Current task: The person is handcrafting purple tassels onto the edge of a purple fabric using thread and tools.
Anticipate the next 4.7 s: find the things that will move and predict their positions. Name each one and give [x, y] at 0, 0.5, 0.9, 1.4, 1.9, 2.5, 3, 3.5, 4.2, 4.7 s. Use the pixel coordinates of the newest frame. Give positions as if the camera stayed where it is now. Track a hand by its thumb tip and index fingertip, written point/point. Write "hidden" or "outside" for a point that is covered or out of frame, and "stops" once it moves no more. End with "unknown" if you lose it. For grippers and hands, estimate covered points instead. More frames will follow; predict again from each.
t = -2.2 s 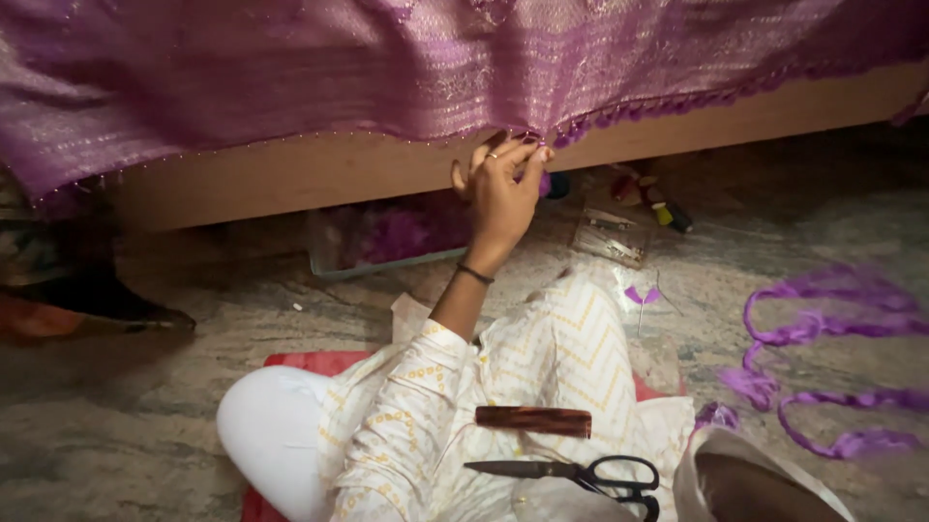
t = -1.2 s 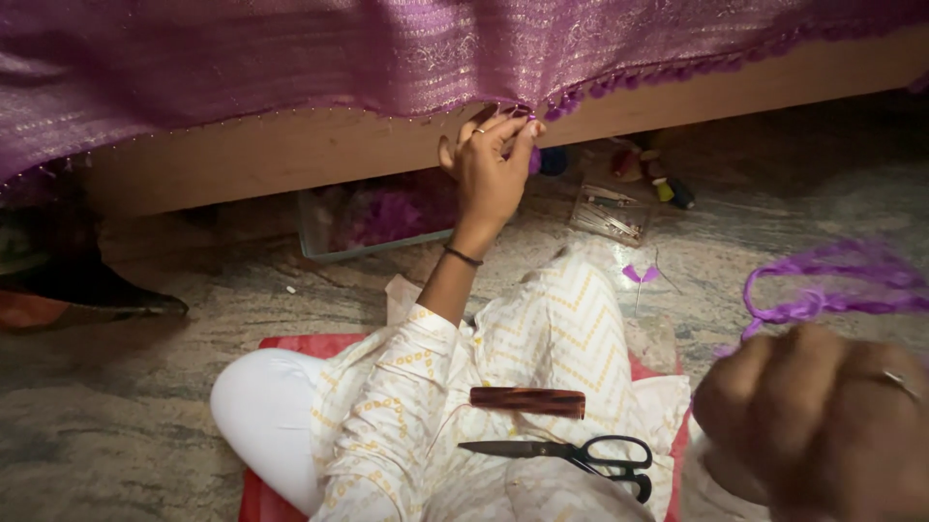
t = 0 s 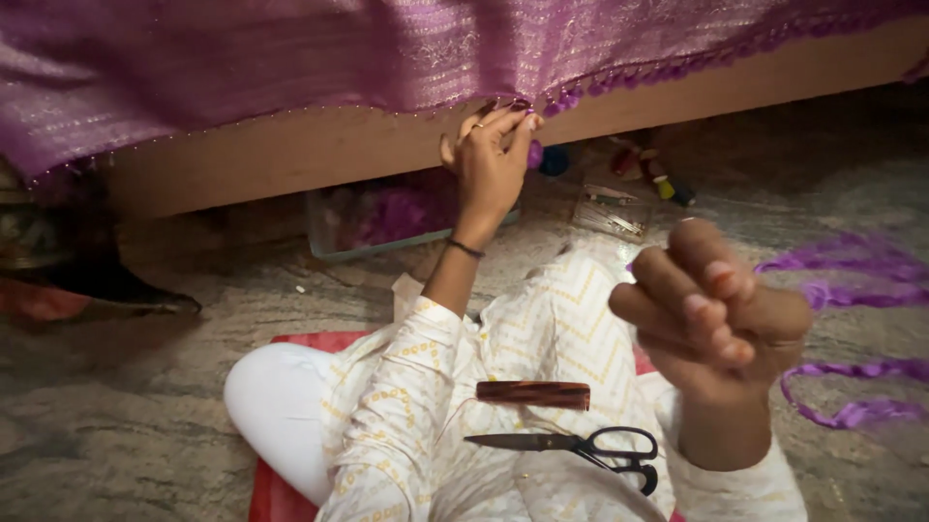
purple silk thread tassel: [534, 154] [537, 155] [542, 161] [532, 164] [527, 164] [521, 165] [522, 160] [499, 151] [496, 156] [496, 158]
left hand: [532, 121]/[535, 123] [535, 122]/[539, 124] [541, 125]/[551, 125] [532, 134]/[535, 131] [516, 142]/[510, 134] [519, 137]/[532, 140] [519, 135]/[533, 137] [524, 129]/[521, 131] [519, 135]/[523, 133] [521, 131]/[516, 132]
right hand: [731, 320]/[736, 310] [788, 358]/[767, 353] [594, 137]/[591, 146] [545, 137]/[545, 120] [479, 130]/[497, 108] [536, 147]/[525, 131] [590, 155]/[585, 125] [572, 139]/[556, 122] [546, 128]/[536, 109] [551, 118]/[531, 116]

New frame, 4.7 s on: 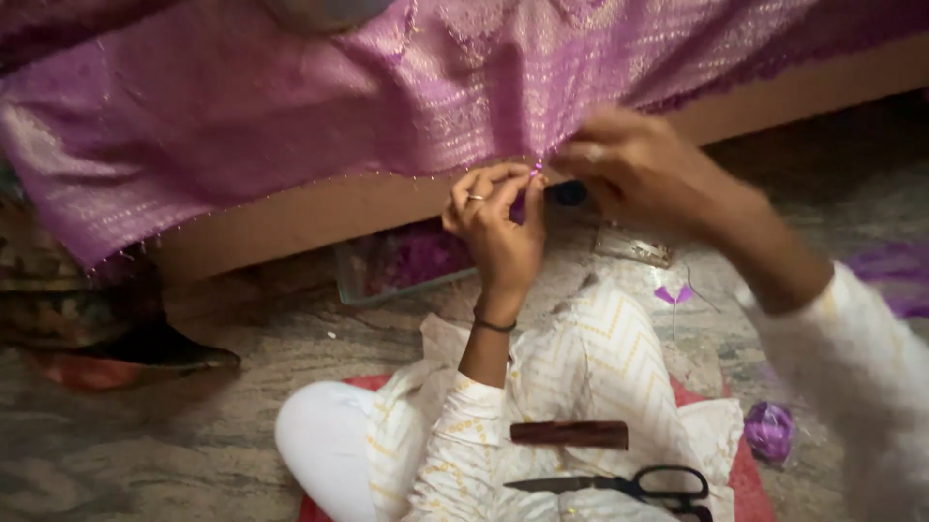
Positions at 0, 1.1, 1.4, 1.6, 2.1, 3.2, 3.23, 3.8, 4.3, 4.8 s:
purple silk thread tassel: [518, 207] [537, 193] [561, 202] [558, 186] [557, 199] [555, 204] [556, 202] [559, 200] [562, 200] [569, 199]
left hand: [541, 180]/[536, 179] [548, 181]/[547, 163] [555, 168]/[551, 178] [558, 169]/[551, 177] stops
right hand: [573, 168]/[551, 167] [558, 173]/[539, 168] [571, 184]/[563, 175] [572, 145]/[570, 143] [577, 182]/[573, 180] [563, 201]/[564, 197] [562, 208]/[563, 203] [580, 142]/[580, 143] [581, 134]/[582, 138] [579, 150]/[574, 154]

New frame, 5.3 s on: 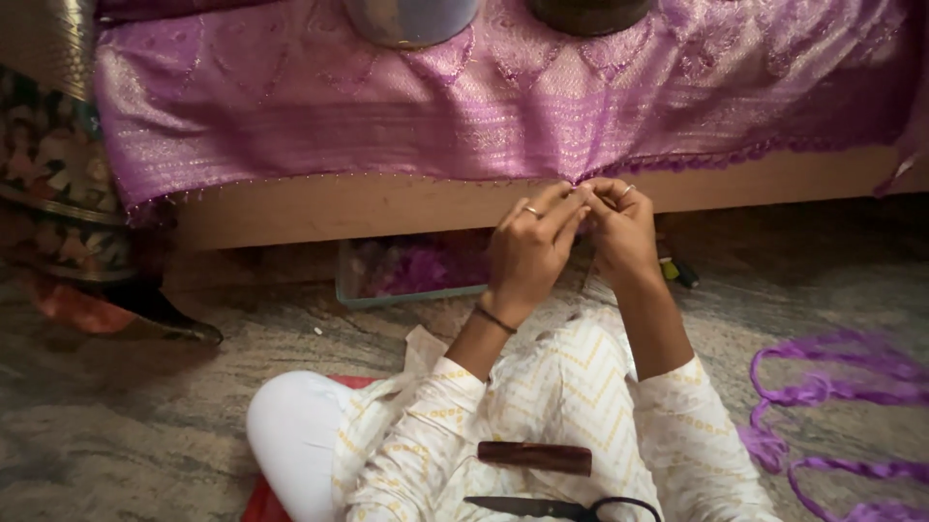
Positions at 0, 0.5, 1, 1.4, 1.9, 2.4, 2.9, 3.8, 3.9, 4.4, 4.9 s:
purple silk thread tassel: [584, 222] [574, 218] [584, 217] [585, 219] [578, 216] [592, 216] [583, 210] [592, 209] [595, 206] [588, 226] [578, 220]
left hand: [582, 212]/[581, 192] [577, 183]/[579, 182] [584, 186]/[576, 183] [583, 185]/[582, 186] [567, 177]/[564, 185] [592, 189]/[590, 183] [578, 179]/[572, 177] [571, 181]/[565, 180] [570, 175]/[565, 178] [592, 175]/[596, 205] [546, 184]/[565, 184]
right hand: [585, 189]/[583, 189] [585, 193]/[587, 196] [591, 189]/[592, 179] [593, 196]/[595, 188] [596, 194]/[598, 196] [613, 184]/[610, 182] [593, 182]/[600, 172] [615, 191]/[619, 186] [621, 186]/[624, 181] [615, 183]/[610, 178] [602, 192]/[605, 189]

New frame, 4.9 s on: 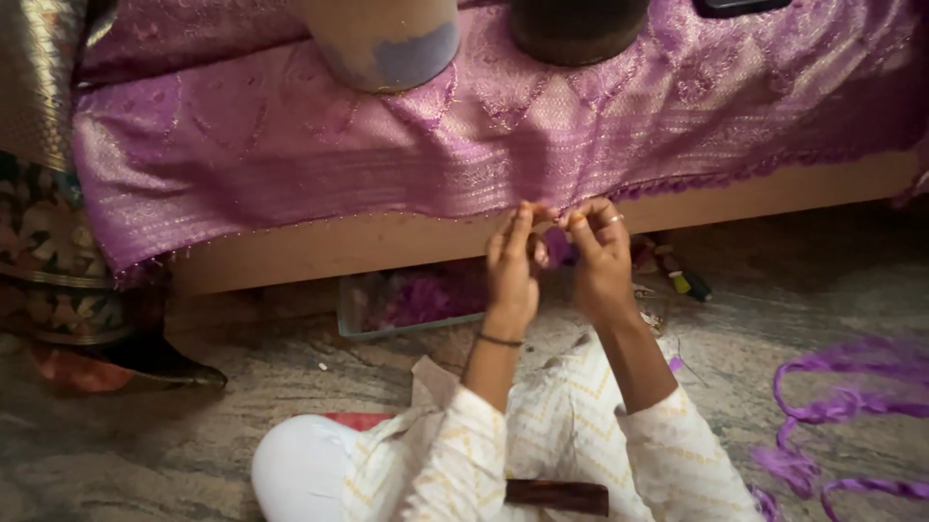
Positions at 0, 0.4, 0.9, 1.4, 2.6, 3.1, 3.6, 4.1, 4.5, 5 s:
black-handled scissors: hidden hidden outside [610, 473] [621, 353] [639, 363] [648, 368] [642, 372] [682, 318] [682, 307]
purple silk thread tassel: [557, 244] [548, 251] [546, 248] [551, 262] [549, 269] [546, 240] [549, 257] [544, 270] [547, 277] [545, 278]
left hand: [522, 210]/[542, 208] [543, 244]/[546, 247] [530, 247]/[533, 250] [530, 254]/[534, 254] [530, 257]/[530, 259] [531, 247]/[526, 239] [541, 237]/[544, 240] [544, 233]/[554, 234] [547, 245]/[556, 246] [544, 249]/[554, 248]
right hand: [580, 214]/[583, 211] [554, 261]/[557, 253] outside outside [638, 401]/[648, 415] [676, 411]/[674, 432] [694, 421]/[681, 438] [685, 425]/[684, 440] [692, 385]/[715, 385] [706, 379]/[730, 331]

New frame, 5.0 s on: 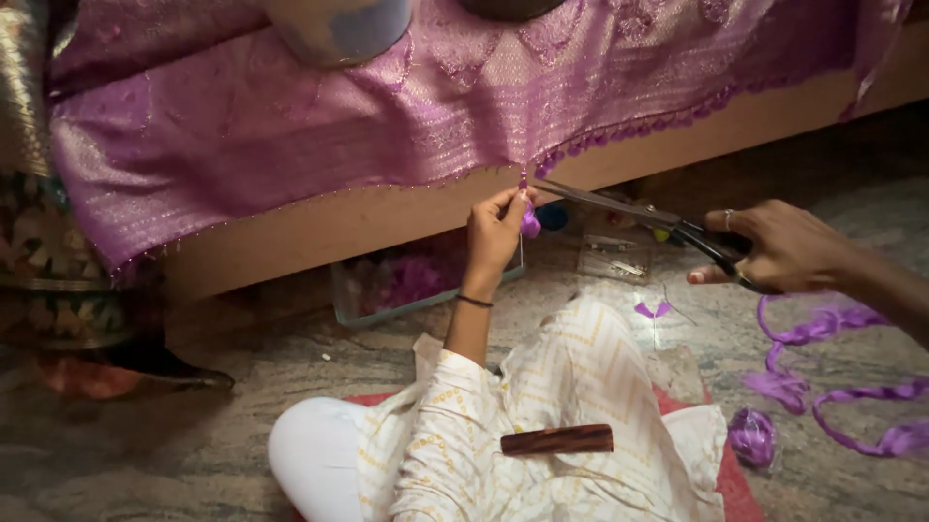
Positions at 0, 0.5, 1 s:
black-handled scissors: [660, 222] [621, 192] [616, 198]
left hand: [524, 193]/[533, 192] [525, 196]/[528, 211] [528, 203]/[542, 203]
right hand: [692, 285]/[712, 241] [653, 256]/[660, 192] [656, 246]/[661, 198]

